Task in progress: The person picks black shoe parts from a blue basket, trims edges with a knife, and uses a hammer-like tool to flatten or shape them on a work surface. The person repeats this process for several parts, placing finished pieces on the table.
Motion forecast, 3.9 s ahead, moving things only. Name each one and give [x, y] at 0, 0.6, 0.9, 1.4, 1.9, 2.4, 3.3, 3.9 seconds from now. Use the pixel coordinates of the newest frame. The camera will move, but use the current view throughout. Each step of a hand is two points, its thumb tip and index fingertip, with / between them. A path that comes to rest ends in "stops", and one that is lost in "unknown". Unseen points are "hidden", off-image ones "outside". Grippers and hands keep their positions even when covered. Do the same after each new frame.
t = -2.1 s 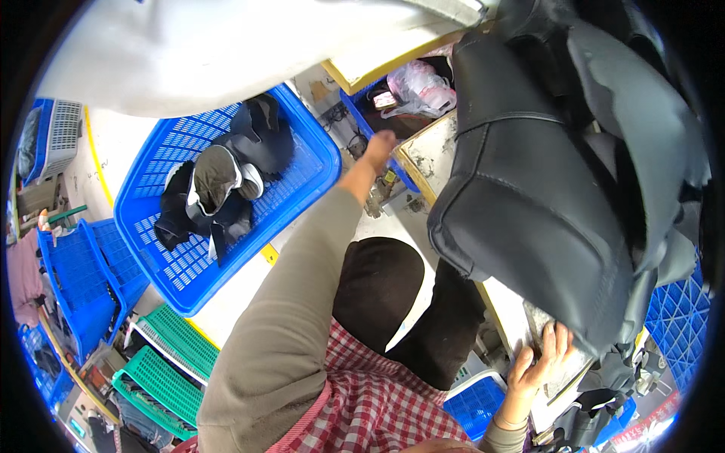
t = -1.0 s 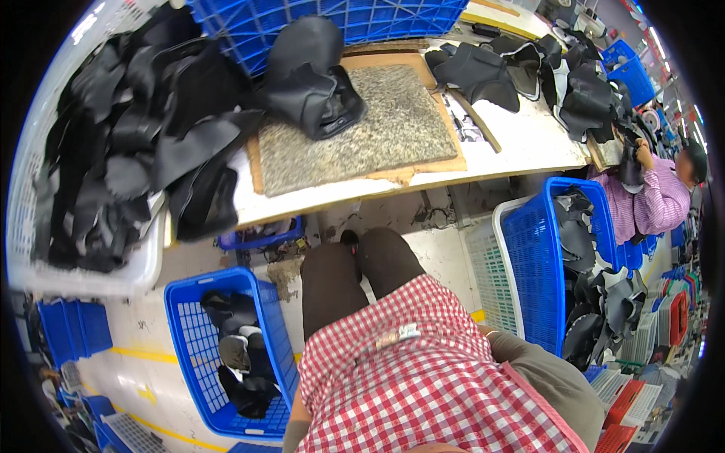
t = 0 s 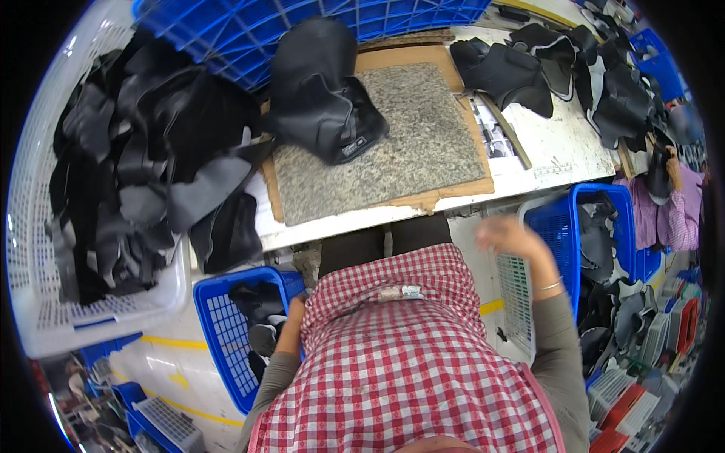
black leather boot upper with grey lining: [504, 75] [502, 61] [353, 215] [319, 345] [328, 308] [359, 303] [369, 300] [368, 303]
left hand: [311, 297]/[313, 297] [312, 294]/[318, 294] [359, 277]/[319, 260] [284, 351]/[274, 350] [299, 323]/[276, 312] [343, 295]/[338, 302] [362, 302]/[346, 292] [341, 271]/[329, 295]
right hand: [484, 234]/[480, 236] [515, 51]/[519, 30] [519, 224]/[522, 216] [360, 362]/[348, 345] [375, 306]/[375, 294] [403, 318]/[402, 306] [405, 319]/[393, 306] [415, 319]/[401, 314]

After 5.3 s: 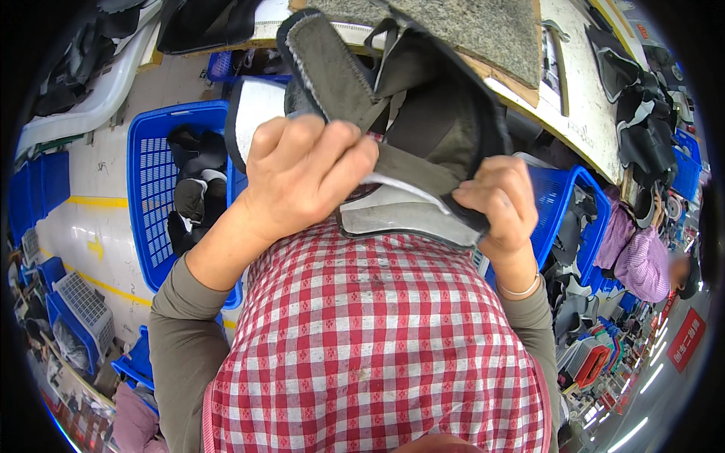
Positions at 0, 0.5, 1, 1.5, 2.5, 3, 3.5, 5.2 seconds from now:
black leather boot upper with grey lining: [385, 130] [405, 145] [427, 140] [378, 140] [403, 137] [418, 123] [391, 146] [396, 142]
left hand: [352, 154]/[362, 145] [355, 196]/[373, 181] [413, 163]/[419, 152] [347, 134]/[338, 114] [395, 115]/[379, 116] [423, 90]/[399, 84] [404, 105]/[414, 97] [391, 129]/[398, 127]
right hand: [457, 210]/[465, 191] [455, 210]/[459, 181] [438, 177]/[446, 173] [395, 145]/[400, 141] [418, 169]/[417, 163] [436, 156]/[430, 148] [399, 147]/[392, 131] [421, 146]/[435, 134]

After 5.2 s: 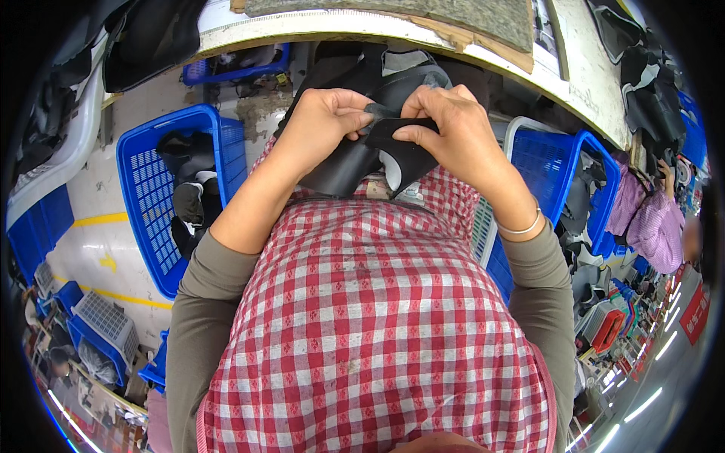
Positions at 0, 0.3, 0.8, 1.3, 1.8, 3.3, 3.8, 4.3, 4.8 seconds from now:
black leather boot upper with grey lining: [374, 130] [375, 131] [377, 131] [381, 130] [382, 128] [392, 124] [391, 126] stops
left hand: [368, 116]/[376, 112] [373, 113]/[381, 111] [375, 111]/[382, 110] [383, 119]/[393, 114] [381, 120]/[389, 115] [396, 132]/[399, 111] [386, 132]/[393, 106] [403, 119]/[411, 113] [411, 119]/[421, 105]
right hand: [401, 133]/[414, 118] [400, 133]/[414, 121] [401, 138]/[419, 128] [407, 128]/[424, 114] [404, 126]/[420, 112] [433, 127]/[448, 112] [425, 125]/[445, 108] [422, 123]/[450, 101] [414, 122]/[433, 100]

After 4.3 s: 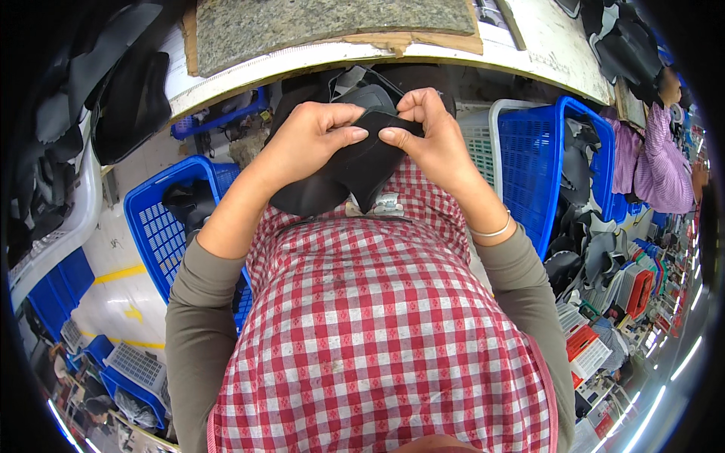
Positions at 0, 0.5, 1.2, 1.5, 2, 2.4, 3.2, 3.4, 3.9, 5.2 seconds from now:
black leather boot upper with grey lining: [353, 147] [353, 148] [347, 145] [348, 148] [326, 157] [325, 158] [417, 72] outside outside outside
left hand: [361, 135]/[369, 127] [367, 133]/[375, 117] [345, 160]/[343, 144] [340, 170]/[340, 153] [359, 126]/[356, 121] [346, 128]/[343, 126] [245, 63]/[244, 43] outside [397, 36]/outside unknown
right hand: [380, 134]/[402, 105] [372, 135]/[387, 109] [377, 150]/[380, 133] [378, 152]/[387, 135] [352, 152]/[372, 122] [349, 150]/[365, 129] [524, 78]/[519, 52] outside outside [478, 42]/[478, 12]

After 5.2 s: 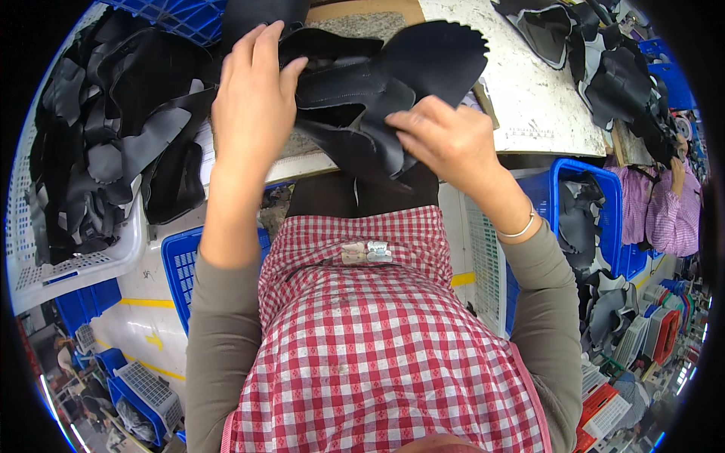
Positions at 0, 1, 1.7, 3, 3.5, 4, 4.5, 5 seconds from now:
black leather boot upper with grey lining: [379, 102] [394, 117] [377, 115] [366, 161] [384, 145] [397, 101] [367, 107] [392, 67]
left hand: [307, 66]/[293, 36] [326, 153]/[332, 140] [330, 162]/[339, 152] [328, 226]/[333, 192] [329, 161]/[346, 149] [409, 189]/[438, 163] [379, 169]/[388, 151] [362, 146]/[391, 134]
right hand: [406, 136]/[395, 117] [471, 82]/[459, 76] [480, 124]/[472, 129] [403, 203]/[390, 182] [372, 173]/[381, 171] [427, 98]/[410, 100] [392, 115]/[384, 115] [406, 78]/[393, 84]

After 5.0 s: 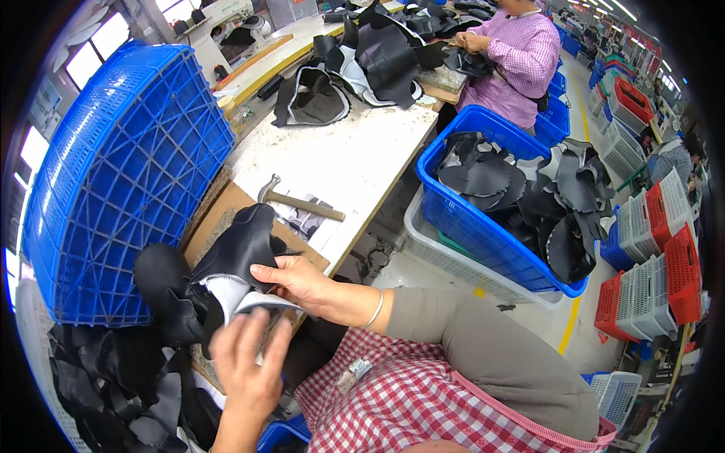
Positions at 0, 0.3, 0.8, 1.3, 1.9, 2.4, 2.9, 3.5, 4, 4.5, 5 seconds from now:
black leather boot upper with grey lining: [240, 272] [252, 290] [269, 312] [310, 356] [339, 361] [344, 370] [345, 370] [346, 368] [335, 387] [339, 382] [337, 379]
left hand: [271, 348]/[277, 325] [258, 323]/[253, 313] [255, 326]/[262, 319] [277, 386]/[300, 386] [322, 385]/[312, 369] [339, 379]/[334, 371] [340, 378]/[340, 368] [344, 378]/[344, 372] [312, 386]/[313, 383] [310, 380]/[317, 370] [311, 381]/[319, 371]
right hand: [253, 270]/[253, 280] [268, 293]/[272, 296] [273, 298]/[274, 298] [343, 370]/[340, 364] [361, 372]/[361, 371] [354, 373]/[361, 363] [353, 374]/[359, 362] [355, 371]/[360, 364] [330, 392]/[330, 371] [347, 381]/[347, 372] [340, 382]/[343, 373]

